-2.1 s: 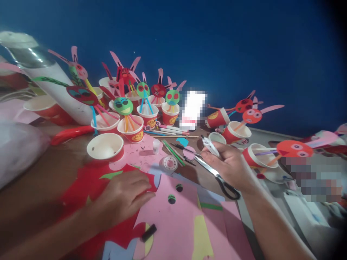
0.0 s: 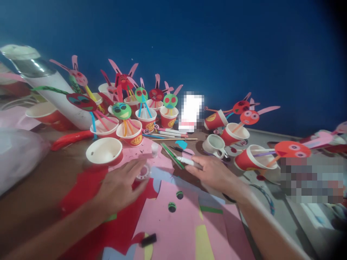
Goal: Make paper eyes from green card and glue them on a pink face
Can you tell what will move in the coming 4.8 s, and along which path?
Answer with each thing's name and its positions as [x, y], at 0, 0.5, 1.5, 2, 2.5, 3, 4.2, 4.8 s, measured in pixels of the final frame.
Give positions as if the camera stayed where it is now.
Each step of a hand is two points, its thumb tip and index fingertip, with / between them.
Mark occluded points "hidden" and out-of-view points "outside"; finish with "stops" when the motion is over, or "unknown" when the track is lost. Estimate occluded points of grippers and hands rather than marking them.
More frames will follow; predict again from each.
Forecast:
white marker: [189, 162] [177, 176] [182, 180] stops
black pen: [179, 150] [179, 150] [179, 150] [187, 149] [168, 172] [167, 172] [169, 172] [197, 151]
clear pen cap: hidden hidden [163, 185] [156, 182] [150, 174] [153, 174] [154, 170] [188, 146]
left hand: [146, 177]/[147, 161] [145, 174]/[147, 159] [166, 188]/[165, 187] [151, 179]/[151, 180] [140, 171]/[142, 172] [142, 172]/[143, 172] [131, 187]/[133, 173] [113, 159]/[89, 137]
right hand: [188, 165]/[193, 169] [182, 176]/[185, 176] [165, 192]/[165, 192] [192, 152]/[189, 152] [186, 173]/[184, 174] [185, 173]/[183, 176] [177, 171]/[178, 178] [206, 155]/[206, 158]

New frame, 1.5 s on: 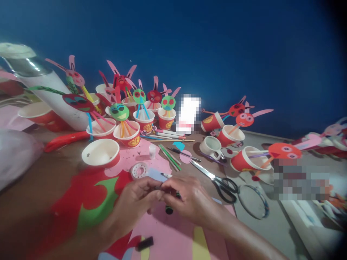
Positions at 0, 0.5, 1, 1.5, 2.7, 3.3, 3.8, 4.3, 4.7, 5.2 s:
white marker: [170, 178] [170, 178] [170, 178] [170, 178] [170, 178] [170, 178] [170, 178] [170, 178] [170, 178] [175, 183]
black pen: [181, 153] [185, 151] [169, 174] [168, 174] [168, 173] [195, 153] [195, 157] stops
clear pen cap: [160, 187] [154, 184] [148, 176] [151, 176] [152, 171] [186, 147] [188, 150] stops
empty red paper cup with holes: [101, 155] [101, 155] [101, 155] [101, 155] [101, 155] [102, 154] [59, 166] [31, 183] [61, 173] [63, 172]
left hand: [163, 190]/[162, 189] [148, 181]/[148, 183] [138, 173]/[139, 174] [139, 174]/[140, 174] [128, 190]/[130, 176] [109, 161]/[86, 138] [62, 175]/[23, 153] [33, 187]/outside [67, 180]/[37, 164] [60, 226]/[57, 220]
right hand: [162, 194]/[162, 194] [189, 153]/[187, 154] [184, 174]/[181, 176] [183, 174]/[180, 177] [174, 173]/[176, 180] [203, 156]/[203, 159] [204, 160]/[203, 160] [187, 175]/[186, 170] [187, 176]/[186, 176] [184, 181]/[184, 180]

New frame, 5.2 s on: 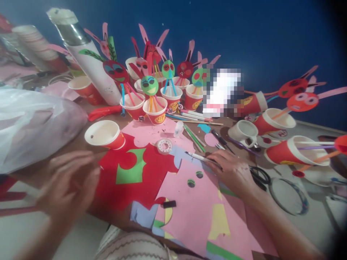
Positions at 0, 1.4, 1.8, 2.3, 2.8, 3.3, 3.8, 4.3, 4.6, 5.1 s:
white marker: [202, 159] [197, 177] [195, 181] [189, 180] [186, 178] [208, 135] [206, 138] stops
black marker cap: [170, 204] [173, 176] [176, 179] [185, 157] [193, 140] [199, 126] stops
clear tape roll: [164, 146] [164, 146] [164, 146] [164, 146] [164, 146] [164, 146] [163, 145] [165, 148] [163, 144] [157, 134]
left hand: [107, 173]/[105, 167] [173, 178]/[172, 177] [174, 179]/[174, 178] [179, 175]/[173, 180] [178, 172]/[176, 173] [156, 155]/[163, 155] [164, 154]/[164, 137] [167, 154]/[166, 139] [162, 150]/[163, 134] [155, 140]/[158, 127]
right hand: [208, 160]/[207, 160] [206, 180]/[203, 177] [202, 183]/[199, 182] [197, 184]/[193, 185] [195, 180]/[192, 181] [214, 137]/[212, 135] [187, 163]/[181, 166] [190, 178]/[183, 178] [197, 176]/[191, 177] [202, 169]/[197, 170]

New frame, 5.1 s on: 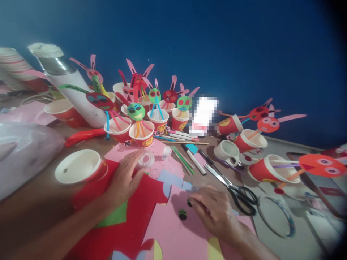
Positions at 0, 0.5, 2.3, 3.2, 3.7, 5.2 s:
bunch of green straws: [182, 160] [183, 160] [150, 190] [138, 200] stops
green and black paper eye: [190, 202] [190, 202] [190, 202] [192, 203] [191, 203] [182, 210]
left hand: [143, 167]/[145, 152] [143, 170]/[149, 156] [157, 191]/[158, 186] [165, 200]/[171, 201] [164, 202]/[171, 203] [176, 208]/[178, 197]
right hand: [193, 200]/[188, 201] [196, 171]/[193, 173] [195, 198]/[188, 199] [194, 205]/[190, 205] [195, 204]/[194, 206] [184, 209]/[186, 214]

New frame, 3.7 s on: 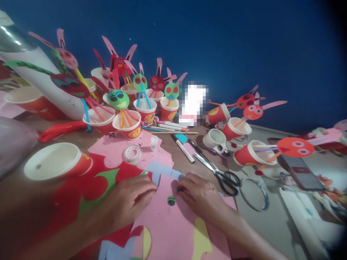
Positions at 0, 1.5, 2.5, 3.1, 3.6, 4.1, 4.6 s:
green and black paper eye: [179, 190] [169, 197] [158, 193] [164, 226] [162, 225] [162, 228] [163, 228]
pink paper circle: [189, 149] [189, 149] [189, 148] hidden hidden [174, 157] [158, 179]
left hand: [151, 191]/[158, 192] [162, 196]/[166, 185] [156, 195]/[153, 195] [156, 231]/[158, 229] [156, 227]/[158, 228] [154, 233]/[158, 234] [155, 231]/[157, 232]
right hand: [183, 191]/[182, 193] [171, 196]/[173, 200] [193, 147]/[189, 148] [187, 146]/[187, 145] [192, 141]/[191, 142] [187, 151]/[185, 152] [168, 172]/[165, 175]

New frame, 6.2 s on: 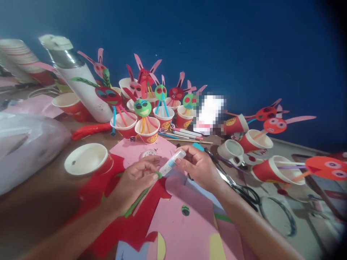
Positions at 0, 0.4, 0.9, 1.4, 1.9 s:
green and black paper eye: [159, 175] [169, 200] [166, 197] [156, 175] [171, 185]
white glue stick: [170, 165] [163, 182] [167, 176] [155, 163] [159, 168]
clear glue stick cap: [181, 154] [175, 172] [195, 153] [195, 154] [194, 156]
left hand: [161, 174]/[156, 176] [169, 200]/[166, 201] [165, 194]/[163, 197] [157, 173]/[157, 175] [170, 185]/[168, 187]
right hand: [176, 159]/[175, 156] [171, 178]/[168, 174] [196, 157]/[191, 153] [184, 162]/[182, 161] [167, 180]/[171, 176]

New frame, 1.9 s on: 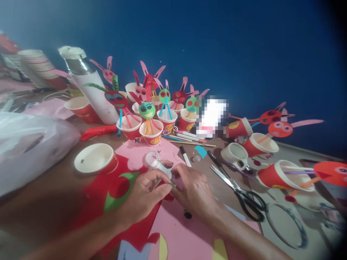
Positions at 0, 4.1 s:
green and black paper eye: [173, 186] [162, 177]
left hand: [172, 185]/[170, 188] [159, 175]/[160, 180]

